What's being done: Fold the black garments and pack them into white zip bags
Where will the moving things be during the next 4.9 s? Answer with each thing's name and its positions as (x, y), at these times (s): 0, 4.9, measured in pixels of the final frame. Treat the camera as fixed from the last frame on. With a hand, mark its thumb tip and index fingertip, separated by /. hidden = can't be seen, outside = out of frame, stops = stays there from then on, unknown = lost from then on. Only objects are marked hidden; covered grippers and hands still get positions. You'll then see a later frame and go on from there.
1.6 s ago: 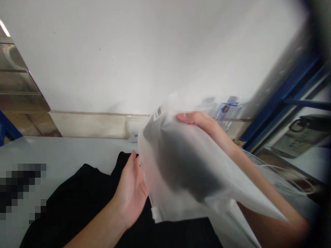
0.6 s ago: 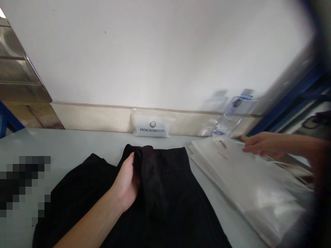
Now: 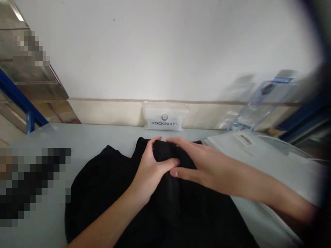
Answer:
black garment: (168, 176) (167, 187)

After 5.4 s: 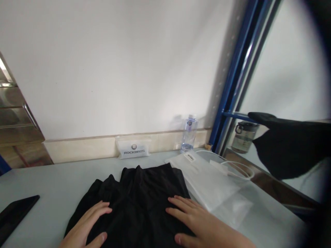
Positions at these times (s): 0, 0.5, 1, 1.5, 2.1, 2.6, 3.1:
black garment: (145, 210) (146, 204) (143, 207) (143, 207) (146, 201) (145, 204) (145, 204)
left hand: (102, 226)/(109, 210) (113, 184)/(111, 180) unknown
right hand: (175, 237)/(164, 209) (162, 188)/(155, 177) (156, 192)/(151, 181) (156, 191)/(150, 179) (162, 186)/(154, 172) (160, 186)/(156, 174) (159, 186)/(156, 175)

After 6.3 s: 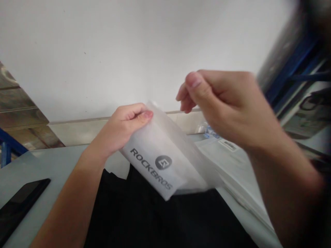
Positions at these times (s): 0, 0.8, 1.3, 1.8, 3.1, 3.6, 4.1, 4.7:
frosted white ROCKBROS zip bag: (165, 153) (121, 118) (182, 150) (159, 136) (266, 183) stops
black garment: hidden hidden hidden (157, 134) (138, 171) (141, 161) (151, 162) (148, 157)
right hand: (205, 69)/(185, 102) (182, 129)/(198, 144) unknown

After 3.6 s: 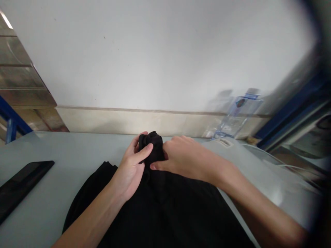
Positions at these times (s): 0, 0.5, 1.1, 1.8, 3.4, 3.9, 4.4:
black garment: (152, 155) (159, 158) (160, 152) (167, 160) (176, 204) (186, 138) (171, 247)
left hand: (151, 142)/(147, 133) (156, 153)/(156, 142) (154, 154)/(158, 132) (148, 151)/(152, 140) (89, 207)/(85, 210) (50, 125)/(56, 115) (133, 240)/(147, 228)
right hand: (152, 164)/(166, 165) (170, 148)/(160, 145) (161, 151)/(157, 145) (195, 144)/(191, 145) (257, 185)/(268, 196) (292, 125)/(271, 126) (217, 238)/(196, 209)

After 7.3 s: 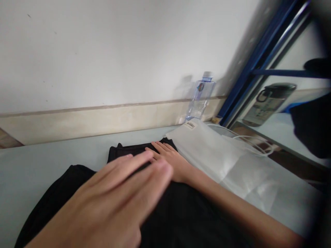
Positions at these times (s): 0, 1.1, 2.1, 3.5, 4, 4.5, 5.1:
right hand: (151, 159)/(147, 149) (155, 162)/(149, 150) (147, 177)/(144, 185) (143, 192)/(147, 201) (144, 183)/(146, 201) (149, 176)/(150, 211) (148, 176)/(150, 210)

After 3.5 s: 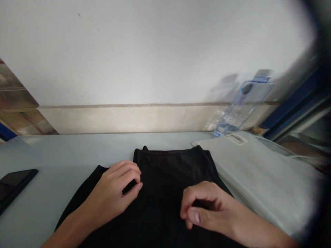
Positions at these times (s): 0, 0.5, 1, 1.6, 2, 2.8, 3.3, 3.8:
black garment: (168, 203) (168, 203) (168, 203) (168, 203) (168, 203) (166, 218) (174, 223) (171, 223)
left hand: (138, 180)/(139, 186) (138, 181)/(142, 183) (138, 182)/(142, 183) (137, 180)/(143, 171) (135, 167)/(131, 154) (136, 160)/(134, 159) (122, 192)/(129, 199) (142, 202)/(151, 186)
right hand: (183, 215)/(183, 224) (184, 203)/(181, 224) (197, 199)/(191, 242) (195, 199)/(191, 240) (193, 163)/(188, 147) (202, 161)/(196, 151) (235, 192)/(215, 188) (218, 196)/(196, 185)

